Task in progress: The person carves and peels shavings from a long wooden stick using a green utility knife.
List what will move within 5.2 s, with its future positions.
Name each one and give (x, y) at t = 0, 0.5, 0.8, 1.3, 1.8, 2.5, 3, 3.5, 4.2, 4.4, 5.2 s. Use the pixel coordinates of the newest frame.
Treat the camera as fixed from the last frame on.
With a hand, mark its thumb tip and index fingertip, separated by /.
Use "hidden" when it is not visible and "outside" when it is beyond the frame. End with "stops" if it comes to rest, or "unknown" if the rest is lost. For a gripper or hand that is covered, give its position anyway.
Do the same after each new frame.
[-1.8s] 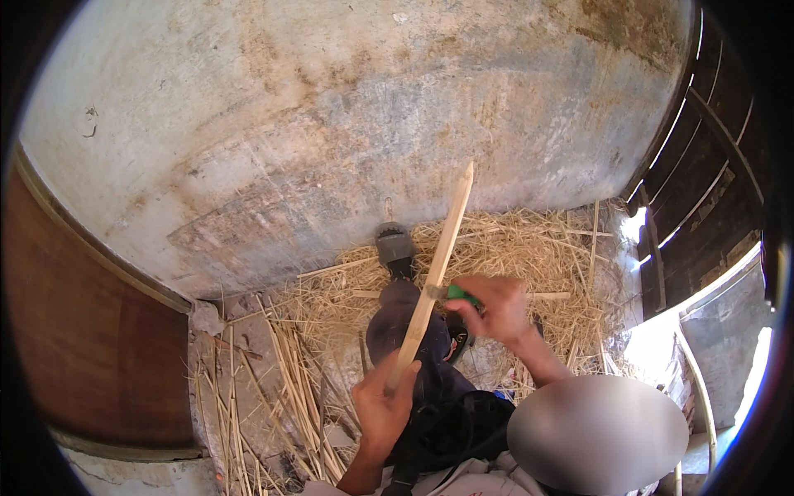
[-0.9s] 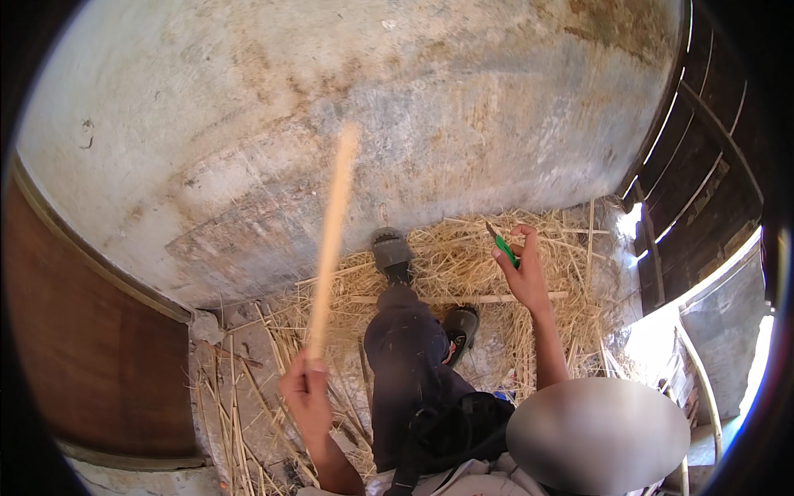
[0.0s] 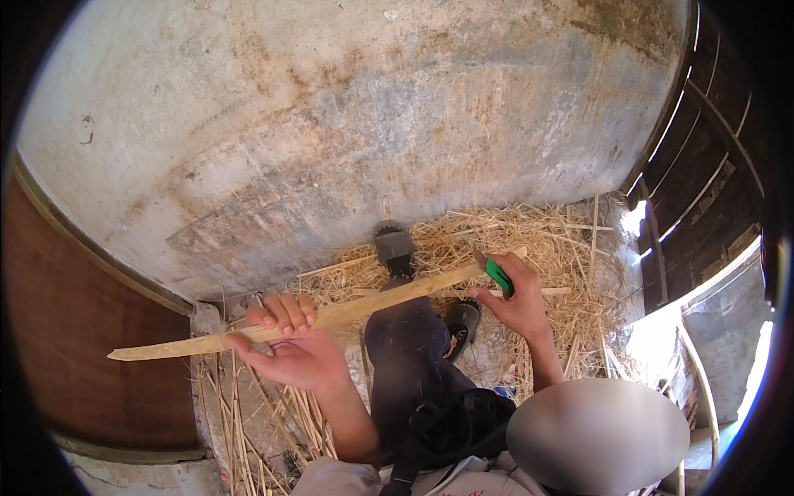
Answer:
long flat bamboo stick: (325, 319) (346, 285) (373, 299) (432, 323) (470, 239) (468, 227) (424, 220) (425, 218) (467, 224) (451, 225) (440, 225)
green utility knife: (495, 272) (528, 271) (549, 266) (558, 244) (517, 271) (496, 260) (445, 322) (447, 309) (460, 314) (447, 328) (445, 315)
left hand: (226, 335)/(266, 328) (316, 289)/(332, 267) (368, 346)/(367, 321) (340, 384)/(335, 371) (395, 353)/(416, 353) (431, 359)/(437, 342) (428, 351)/(422, 330) (423, 347)/(425, 337) (417, 351)/(425, 330) (419, 353)/(420, 330) (417, 351)/(414, 331)
right hand: (477, 286)/(487, 253) (508, 273)/(513, 268) (528, 267)/(530, 267) (541, 251)/(545, 245) (489, 273)/(485, 251) (463, 266)/(459, 243) (441, 337)/(445, 313) (439, 326)/(444, 299) (450, 328)/(457, 306) (440, 344)/(447, 318) (435, 328)/(447, 306)

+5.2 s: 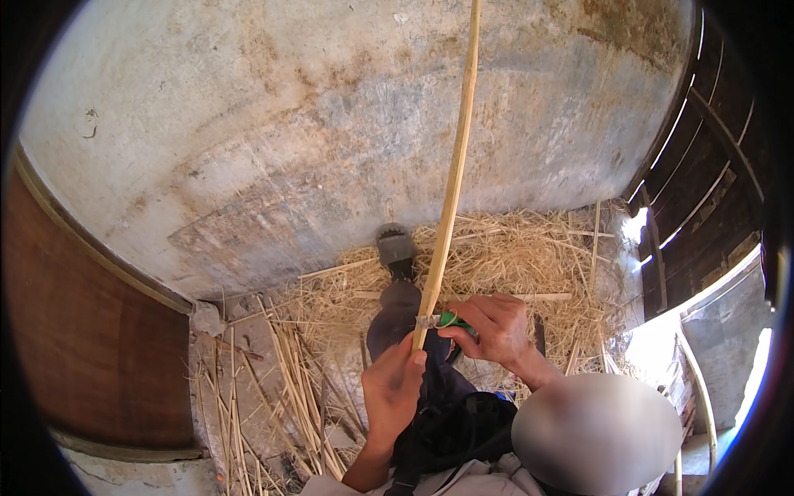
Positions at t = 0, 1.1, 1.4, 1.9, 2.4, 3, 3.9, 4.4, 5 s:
long flat bamboo stick: (445, 229) (444, 221) (458, 223) (459, 224) (471, 274) (462, 258) (450, 254) stops
green utility knife: (449, 320) (516, 260) (464, 320) (465, 307) (529, 204) (502, 245) (480, 279) (451, 324) (448, 322)
left hand: (421, 355)/(418, 336) (417, 363)/(412, 341) (421, 363)/(417, 340) (415, 363)/(412, 346) (419, 387)/(420, 372) (407, 374)/(431, 383) (411, 352)/(425, 339) (410, 350)/(420, 351) (409, 360)/(407, 339)
right hand: (439, 332)/(452, 310) (496, 273)/(499, 260) (449, 336)/(453, 308) (450, 319)/(456, 293) (520, 203)/(515, 200) (472, 248)/(470, 237) (471, 290)/(468, 273) (443, 340)/(450, 314) (439, 335)/(446, 309)

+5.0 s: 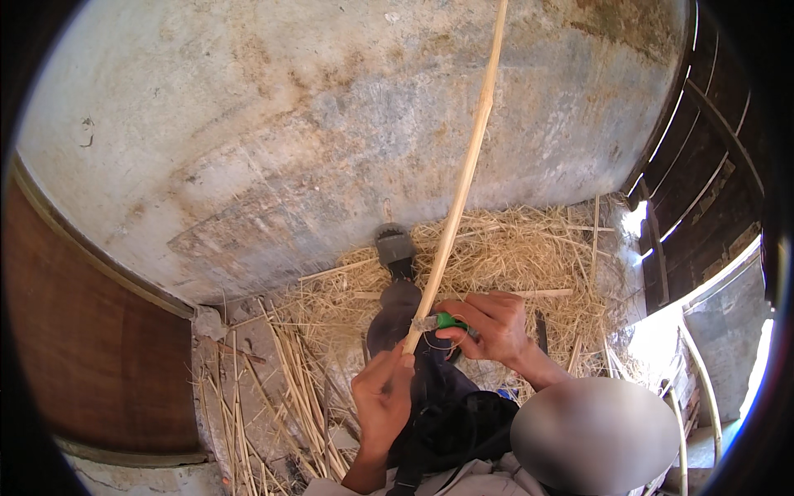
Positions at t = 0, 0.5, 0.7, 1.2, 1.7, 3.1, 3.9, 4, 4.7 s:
long flat bamboo stick: (444, 248) (443, 257) (441, 266) (462, 293) (464, 298) (438, 312) (433, 322) (436, 330) (424, 345)
green utility knife: (447, 321) (451, 311) (455, 304) (526, 199) (530, 203) (498, 282) (483, 274) (506, 249) (507, 214)
left hand: (408, 360)/(406, 339) (408, 364)/(406, 343) (410, 367)/(409, 348) (413, 392)/(415, 379) (410, 387)/(412, 371) (420, 346)/(433, 335) (420, 361)/(423, 348) (420, 367)/(423, 356) (412, 386)/(417, 376)
right hand: (437, 334)/(444, 308) (441, 324)/(449, 298) (447, 311)/(456, 288) (517, 195)/(518, 193) (532, 206)/(523, 201) (475, 296)/(484, 270) (469, 283)/(475, 261) (489, 251)/(497, 233) (503, 207)/(505, 201)

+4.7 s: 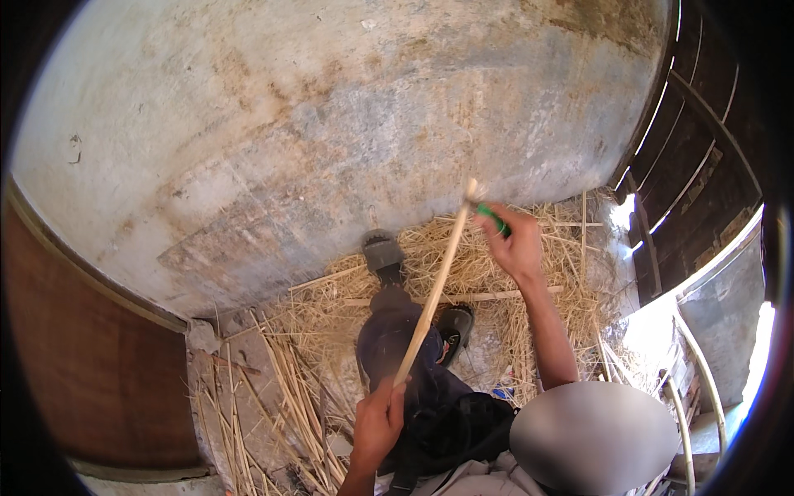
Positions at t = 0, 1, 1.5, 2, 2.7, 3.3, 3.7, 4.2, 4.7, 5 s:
long flat bamboo stick: (413, 350) (396, 333) (420, 323) (410, 327) (407, 325) (406, 330) (403, 342) stops
green utility knife: (490, 216) (515, 255) (476, 254) (455, 291) (442, 310) (445, 305) (503, 231) (446, 304) (449, 296) (447, 293)
left hand: (404, 391)/(408, 381) (384, 372)/(402, 365) (402, 369)/(406, 354) (403, 364)/(398, 345) (407, 362)/(397, 342) (406, 364)/(395, 345) (404, 377)/(393, 360) (404, 375)/(399, 354) (401, 377)/(394, 362) (402, 380)/(393, 363)
right hand: (486, 208)/(489, 203) (510, 261)/(510, 244) (453, 266)/(441, 250) (440, 306)/(443, 288) (432, 323)/(437, 298) (439, 307)/(444, 285) (491, 241)/(489, 232) (437, 318)/(433, 288) (437, 310)/(436, 281) (436, 305)/(435, 277)

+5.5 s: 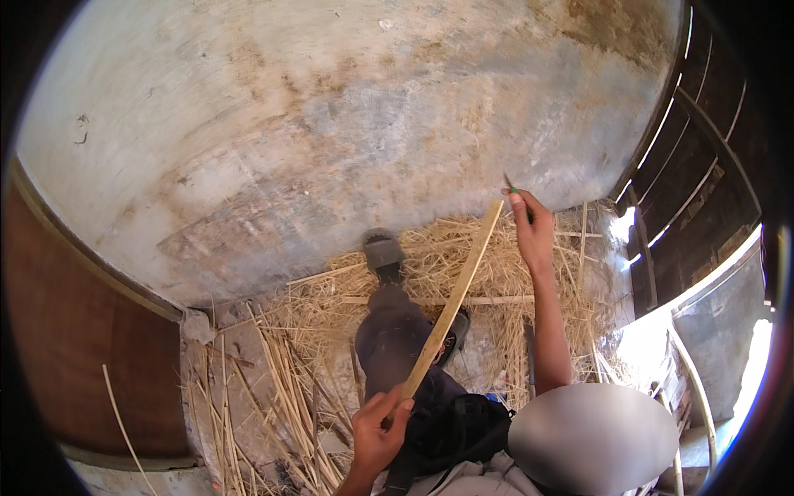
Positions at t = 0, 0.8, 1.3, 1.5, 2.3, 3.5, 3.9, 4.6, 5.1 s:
long flat bamboo stick: (423, 362) (407, 347) (406, 347) (404, 348) (393, 335) (426, 361) (387, 332) (425, 323) (450, 290)
green utility knife: (515, 195) (451, 304) (450, 300) (451, 289) (518, 222) (520, 191) (475, 239) (469, 258) (529, 206)
left hand: (408, 400)/(404, 384) (402, 381)/(391, 363) (401, 381)/(390, 366) (398, 381)/(388, 366) (387, 377)/(383, 359) (404, 402)/(396, 385) (379, 362)/(389, 348) (412, 333)/(437, 330) (389, 381)/(402, 362)
right hand: (513, 196)/(506, 195) (442, 321)/(446, 294) (438, 315)/(444, 289) (439, 302)/(446, 281) (514, 221)/(498, 220) (508, 187)/(500, 192) (474, 240)/(478, 223) (449, 263)/(429, 261) (529, 179)/(503, 178)

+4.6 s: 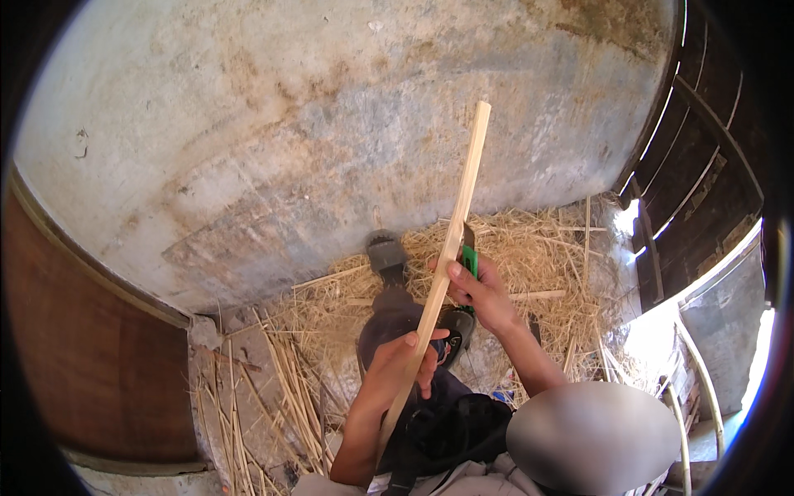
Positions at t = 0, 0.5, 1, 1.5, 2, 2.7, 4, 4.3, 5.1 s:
long flat bamboo stick: (427, 325) (451, 291) (422, 265) (422, 269) (428, 270) (431, 249) (426, 253) (427, 246) (439, 264)
green utility knife: (469, 258) (529, 204) (464, 297) (447, 316) (448, 315) (440, 328) (498, 264) (446, 325) (463, 291)
left hand: (413, 335)/(439, 331) (392, 383)/(406, 364) (399, 360)/(398, 333) (409, 349)/(401, 322) (412, 348)/(403, 324) (414, 357)/(408, 331) (408, 373)/(396, 350) (407, 371)/(394, 347) (407, 383)/(397, 363)
right hand: (448, 264)/(430, 262) (528, 177)/(502, 176) (452, 305)/(447, 296) (417, 337)/(418, 328) (423, 334)/(423, 328) (432, 344)/(426, 311) (489, 271)/(483, 259) (438, 338)/(444, 316) (450, 301)/(457, 281)

